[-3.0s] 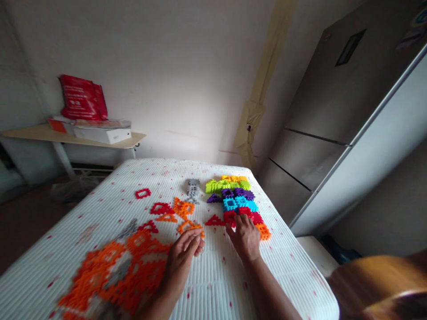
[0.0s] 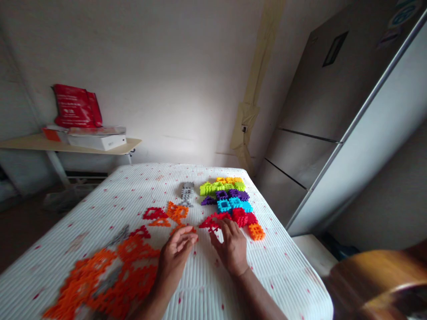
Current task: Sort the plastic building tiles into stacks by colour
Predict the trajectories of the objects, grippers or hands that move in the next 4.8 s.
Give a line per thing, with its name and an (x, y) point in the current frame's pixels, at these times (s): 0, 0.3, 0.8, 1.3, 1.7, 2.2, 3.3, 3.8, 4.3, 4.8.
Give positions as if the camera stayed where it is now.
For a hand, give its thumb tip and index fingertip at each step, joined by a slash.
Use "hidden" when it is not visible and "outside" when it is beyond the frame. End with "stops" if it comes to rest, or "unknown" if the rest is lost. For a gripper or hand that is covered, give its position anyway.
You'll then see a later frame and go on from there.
red square frame tile: (152, 213) (152, 213) (152, 213) (152, 213) (156, 213) (153, 210) (198, 239) (198, 242) (202, 245) (202, 245)
red triangle tile: (162, 215) (162, 215) (162, 215) (162, 215) (162, 215) (160, 209) (193, 240) (187, 236) (189, 241) (186, 241)
left hand: (195, 237)/(191, 229) (195, 239)/(192, 231) (195, 239)/(193, 233) (190, 239)/(193, 234) (155, 218)/(162, 212) (154, 214)/(159, 207) (202, 245)/(194, 237) (192, 237)/(187, 240) (196, 243)/(188, 243) (194, 242)/(188, 234)
right hand: (215, 232)/(216, 223) (224, 225)/(226, 224) (226, 225)/(227, 225) (217, 229)/(216, 230) (214, 234)/(213, 240) (213, 236)/(212, 244) (202, 256)/(202, 238) (208, 253)/(204, 238) (210, 245)/(208, 238) (200, 253)/(205, 238)

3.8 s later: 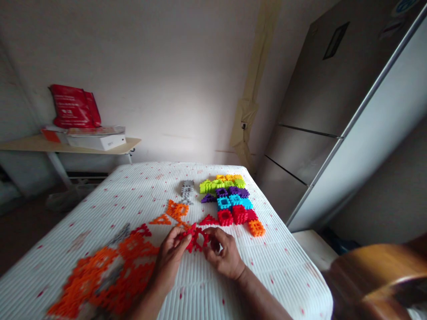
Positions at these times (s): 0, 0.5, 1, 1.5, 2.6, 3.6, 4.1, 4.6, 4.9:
red square frame tile: (197, 239) (202, 242) (202, 242) (203, 235) (224, 215) stops
red triangle tile: (187, 234) (188, 238) (186, 239) (186, 237) (187, 234) (201, 237) (205, 220) (209, 219) (210, 219)
left hand: (192, 234)/(187, 237) (196, 240)/(188, 240) (193, 239)/(188, 232) (195, 238)/(188, 231) (193, 236)/(189, 231) (196, 246)/(196, 242) (193, 226)/(196, 233) (198, 222)/(200, 229) (198, 222)/(200, 229)
right hand: (208, 250)/(204, 235) (210, 242)/(208, 235) (200, 250)/(204, 235) (202, 250)/(206, 224) (226, 219)/(227, 219) (215, 235)/(209, 239) (233, 234)/(229, 237) stops

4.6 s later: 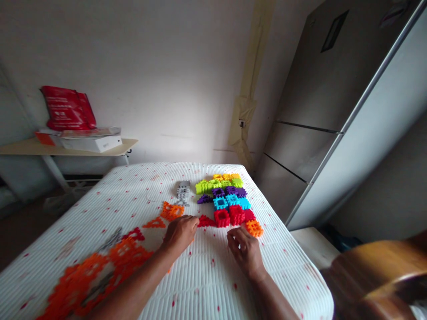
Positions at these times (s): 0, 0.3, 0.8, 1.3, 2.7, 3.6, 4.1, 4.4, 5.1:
red triangle tile: (136, 234) (136, 234) (136, 234) (136, 234) (139, 218) (197, 257) (199, 244) (203, 220) (205, 220)
left hand: (193, 224)/(196, 231) (193, 224)/(196, 231) (193, 226)/(200, 224) (174, 217)/(179, 219) (132, 224)/(136, 226) (182, 268)/(190, 264) (185, 249)/(190, 256) (191, 224)/(195, 230) (195, 221)/(200, 226)

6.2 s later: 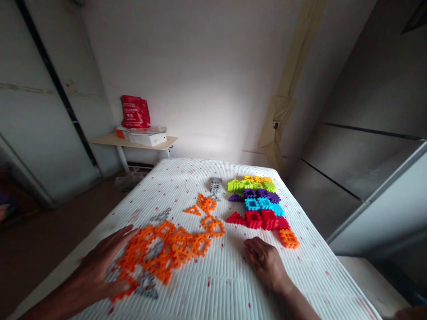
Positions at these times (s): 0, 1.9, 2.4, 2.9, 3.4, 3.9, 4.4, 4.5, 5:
orange square frame tile: (216, 228) (263, 242) (267, 238) stops
right hand: (248, 249)/(243, 250) (263, 250)/(268, 250) (272, 248)/(271, 244) (270, 248)/(269, 240) (219, 215)/(216, 207) (205, 210)/(205, 199) (207, 209)/(204, 199) (207, 209)/(204, 199) (212, 204)/(206, 195)

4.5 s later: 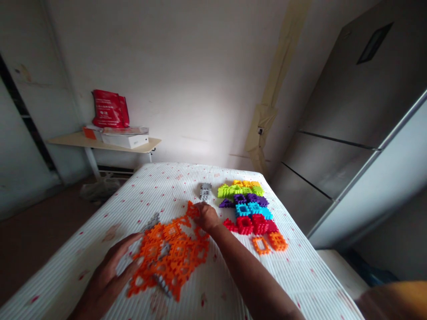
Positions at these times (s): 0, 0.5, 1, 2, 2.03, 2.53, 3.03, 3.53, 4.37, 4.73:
orange square frame tile: (198, 212) (200, 209) (227, 257) (245, 249) (250, 247) (261, 243) stops
right hand: (197, 218)/(193, 207) (203, 212)/(197, 203) (232, 261)/(220, 251) (250, 260)/(250, 250) (253, 257)/(254, 247) (265, 252)/(266, 245) (264, 252)/(264, 244) (264, 250)/(262, 245) (230, 240)/(226, 237) (203, 234)/(207, 226)

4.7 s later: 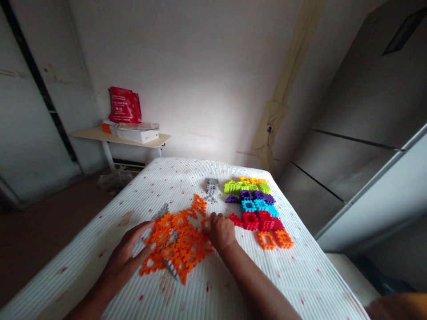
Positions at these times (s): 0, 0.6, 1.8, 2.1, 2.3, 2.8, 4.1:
orange square frame tile: (207, 224) (212, 221) (265, 238) stops
left hand: (150, 242)/(151, 225) (151, 240)/(150, 225) (152, 241)/(151, 225) (151, 241)/(150, 226) (152, 241)/(151, 225) (153, 241)/(154, 225) (193, 218)/(194, 214)
right hand: (209, 227)/(213, 219) (212, 230)/(215, 220) (269, 246)/(269, 240) (268, 248)/(269, 238) (268, 247)/(269, 237) (261, 245)/(259, 241) (241, 257)/(242, 266)

